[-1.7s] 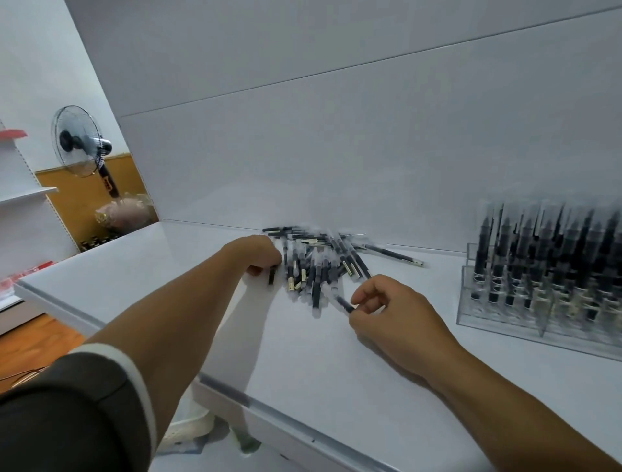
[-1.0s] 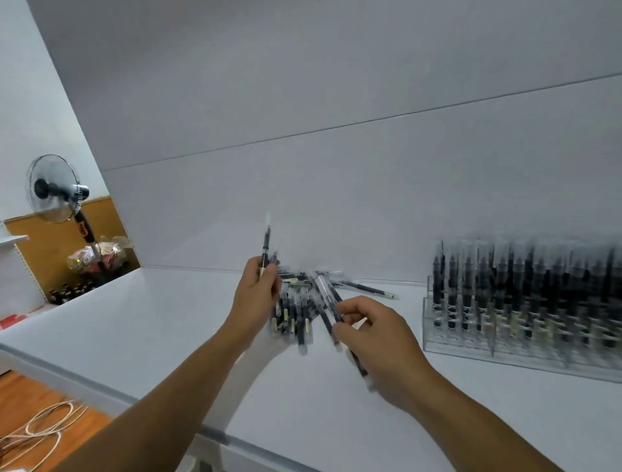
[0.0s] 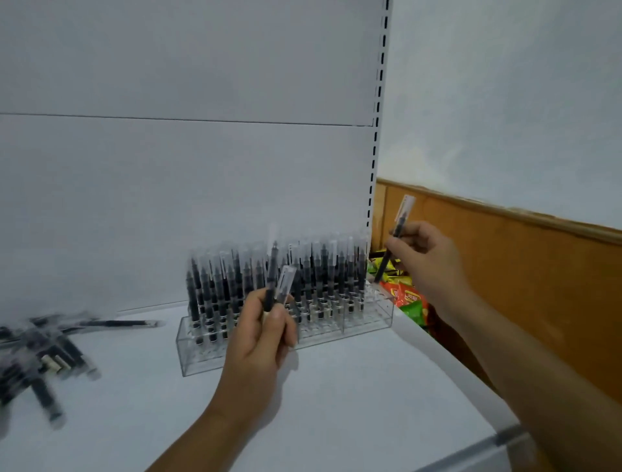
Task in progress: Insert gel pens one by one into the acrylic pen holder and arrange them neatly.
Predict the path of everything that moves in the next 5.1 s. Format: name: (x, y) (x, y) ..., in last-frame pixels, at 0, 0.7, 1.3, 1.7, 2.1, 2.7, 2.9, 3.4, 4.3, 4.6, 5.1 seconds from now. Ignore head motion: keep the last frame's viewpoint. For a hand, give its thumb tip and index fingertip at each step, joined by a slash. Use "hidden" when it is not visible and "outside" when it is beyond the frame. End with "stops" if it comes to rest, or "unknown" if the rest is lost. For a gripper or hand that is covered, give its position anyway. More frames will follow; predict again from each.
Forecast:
black gel pen with clear cap: (394, 240) (382, 242) (373, 271) stops
black gel pen with clear cap: (279, 302) (278, 303) (280, 301) (284, 303) (284, 298) (204, 279) (191, 301) (187, 316) stops
black gel pen with clear cap: (271, 272) (269, 276) (272, 276) (276, 276) (277, 276) (151, 300) (151, 300) (161, 312) (203, 281) (208, 302) (210, 313)
left hand: (281, 303)/(288, 315) (283, 301)/(289, 311) (285, 302)/(292, 308) (285, 305)/(296, 312) (280, 305)/(297, 306) (147, 326)/(167, 328) (147, 323)/(167, 328) (154, 345)/(174, 337) (191, 358)/(181, 310) (191, 357)/(181, 312) (185, 357)/(184, 314)
right hand: (387, 238)/(388, 233) (377, 236)/(378, 234) (369, 274)/(376, 286) (366, 282)/(361, 276) (281, 287)/(280, 306) (202, 245)/(208, 260) (177, 271)/(191, 283) (163, 305)/(171, 312) (200, 256)/(209, 262) (201, 277)/(212, 280) (201, 304)/(219, 306)

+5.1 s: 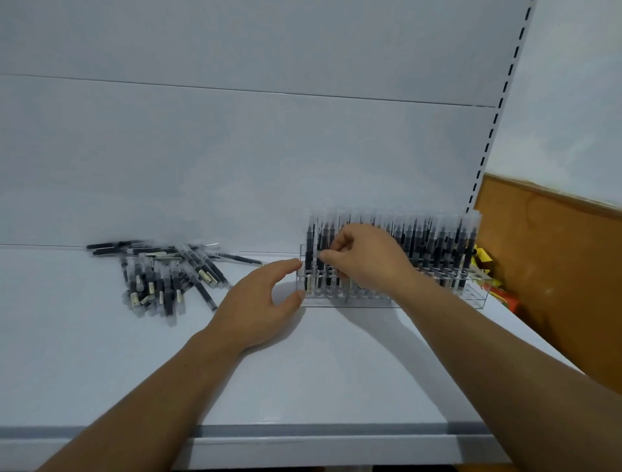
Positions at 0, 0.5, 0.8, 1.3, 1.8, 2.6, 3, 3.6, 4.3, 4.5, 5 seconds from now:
black gel pen with clear cap: hidden hidden hidden (198, 270) (203, 268) (203, 246) (323, 239) (347, 220) (335, 250) stops
black gel pen with clear cap: hidden hidden hidden hidden (127, 280) (160, 217) (271, 234) (312, 269) (310, 267) (310, 269) (371, 221)
black gel pen with clear cap: hidden hidden hidden hidden hidden (167, 257) (271, 271) (297, 272) (294, 272) (295, 274) (300, 273)
left hand: (303, 288)/(303, 256) (233, 248)/(242, 220) (150, 249)/(145, 241) (148, 266)/(123, 283) (137, 271)/(134, 282) (165, 229)/(174, 225) (274, 247)/(274, 241) (320, 287)/(317, 272) (310, 286)/(316, 275) (308, 290)/(313, 276) (316, 288)/(318, 279)
right hand: (320, 249)/(332, 254) (234, 293)/(225, 294) (188, 271)/(193, 258) (203, 277)/(197, 276) (206, 275)/(205, 261) (197, 242)/(198, 238) (316, 238)/(318, 228) (344, 219)/(346, 218) (330, 253)/(336, 258) (328, 251)/(326, 255) (373, 215)/(370, 218)

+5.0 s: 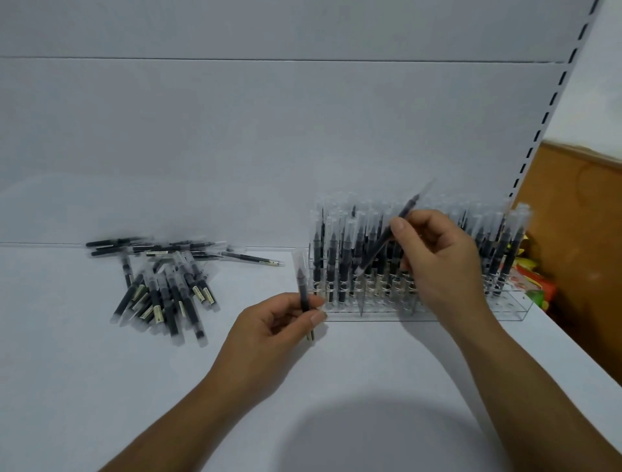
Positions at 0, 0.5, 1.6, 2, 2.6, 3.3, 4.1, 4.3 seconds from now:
black gel pen with clear cap: (392, 230) (358, 259) (358, 266) (358, 266) (358, 266) hidden hidden hidden
black gel pen with clear cap: (304, 295) (307, 295) (399, 238) (376, 262) (371, 270) hidden hidden hidden
left hand: (323, 314)/(327, 302) (323, 314)/(329, 303) (338, 327)/(319, 266) (337, 326)/(318, 267) (308, 305)/(302, 263) (145, 297)/(153, 293) (155, 277)/(140, 289) (136, 282)/(135, 287)
right hand: (395, 221)/(391, 227) (351, 257)/(359, 262) (400, 227)/(406, 237) (373, 245)/(383, 249) (366, 271)/(368, 278) (160, 327)/(172, 298) (206, 306)/(197, 299) (210, 306)/(204, 291)

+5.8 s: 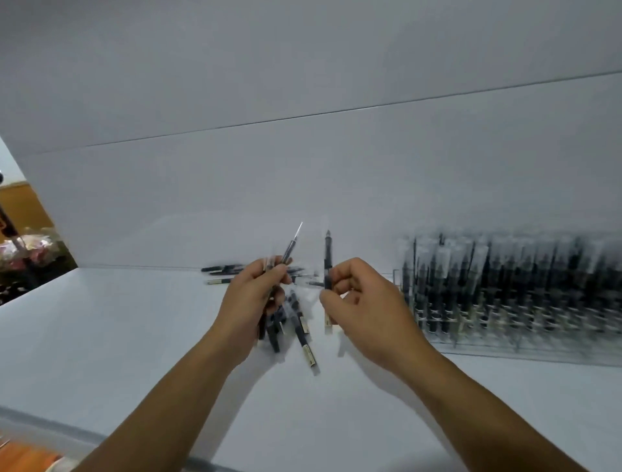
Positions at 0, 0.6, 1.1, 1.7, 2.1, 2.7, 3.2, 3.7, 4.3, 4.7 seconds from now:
black gel pen with clear cap: (328, 275) (531, 262) (491, 285) (493, 292) hidden hidden hidden hidden hidden hidden
black gel pen with clear cap: (283, 261) (433, 290) (446, 302) (462, 302) (494, 308) (527, 274) (504, 294) (507, 294) hidden hidden
black gel pen with clear cap: (264, 302) (413, 321) (419, 318) (424, 318) (453, 329) (442, 318) (448, 314) (460, 321) (472, 330) (581, 264)
left hand: (284, 268)/(292, 267) (432, 301)/(440, 295) (445, 308)/(448, 305) (455, 312)/(463, 300) (488, 324)/(487, 345) (456, 300)/(482, 319) (457, 302)/(477, 320) (463, 303)/(479, 353) (514, 341)/(502, 305) (493, 355)/(472, 318)
right hand: (324, 289)/(326, 282) (523, 265)/(524, 259) (482, 285)/(494, 286) (494, 309)/(488, 307) (497, 307)/(497, 313) (526, 258)/(537, 265) (497, 285)/(508, 289) (490, 316)/(487, 313) (476, 328)/(477, 323) (589, 244)/(598, 247)

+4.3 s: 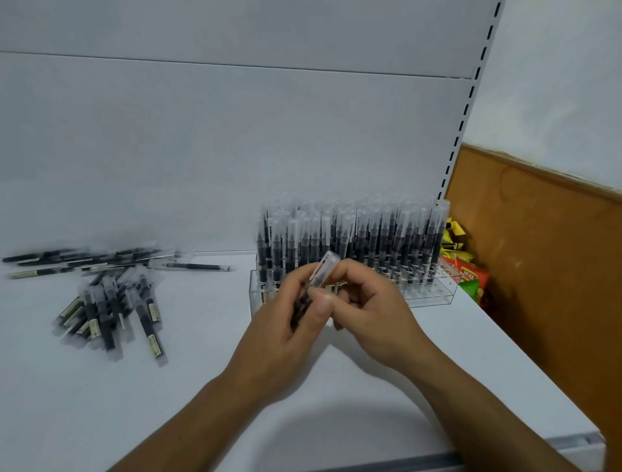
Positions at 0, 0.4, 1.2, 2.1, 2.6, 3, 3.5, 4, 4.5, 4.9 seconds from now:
black gel pen with clear cap: (307, 292) (389, 228) (366, 251) (357, 256) hidden hidden hidden hidden hidden hidden
black gel pen with clear cap: (147, 324) (147, 324) (147, 324) (147, 324) (147, 324) (144, 319) (148, 308) stops
black gel pen with clear cap: hidden hidden hidden hidden hidden hidden (75, 311) (65, 321) (51, 331) (49, 326)
left hand: (332, 296)/(334, 267) (328, 312)/(317, 283) (327, 315)/(316, 282) (317, 314)/(316, 277) (125, 285)/(126, 266) (89, 295)/(76, 281) (78, 308)/(63, 317) (62, 322)/(57, 331) (83, 309)/(64, 313) (65, 310)/(58, 316)
right hand: (312, 290)/(313, 286) (395, 212)/(400, 214) (361, 236)/(370, 240) (354, 253)/(364, 249) (151, 322)/(159, 297) (148, 322)/(147, 314) (150, 311)/(145, 303) (149, 311)/(143, 307) (150, 310)/(143, 308) (149, 308)/(144, 303)

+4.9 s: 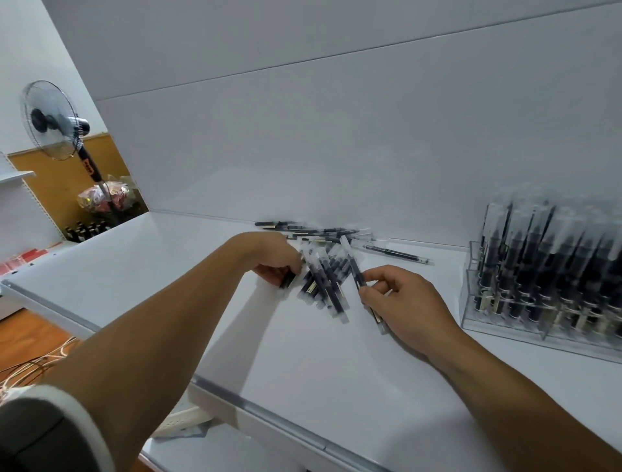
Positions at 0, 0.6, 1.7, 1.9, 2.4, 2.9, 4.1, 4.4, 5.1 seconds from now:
black gel pen with clear cap: (363, 285) (400, 240) outside outside outside outside hidden hidden hidden
black gel pen with clear cap: (291, 273) (353, 202) outside outside outside outside outside outside hidden
black gel pen with clear cap: (286, 278) (349, 233) outside outside outside outside outside outside outside
left hand: (295, 269)/(292, 272) (357, 214)/(356, 214) outside outside outside outside outside outside outside
right hand: (362, 284)/(358, 278) (397, 249)/(394, 237) outside outside outside outside outside outside outside

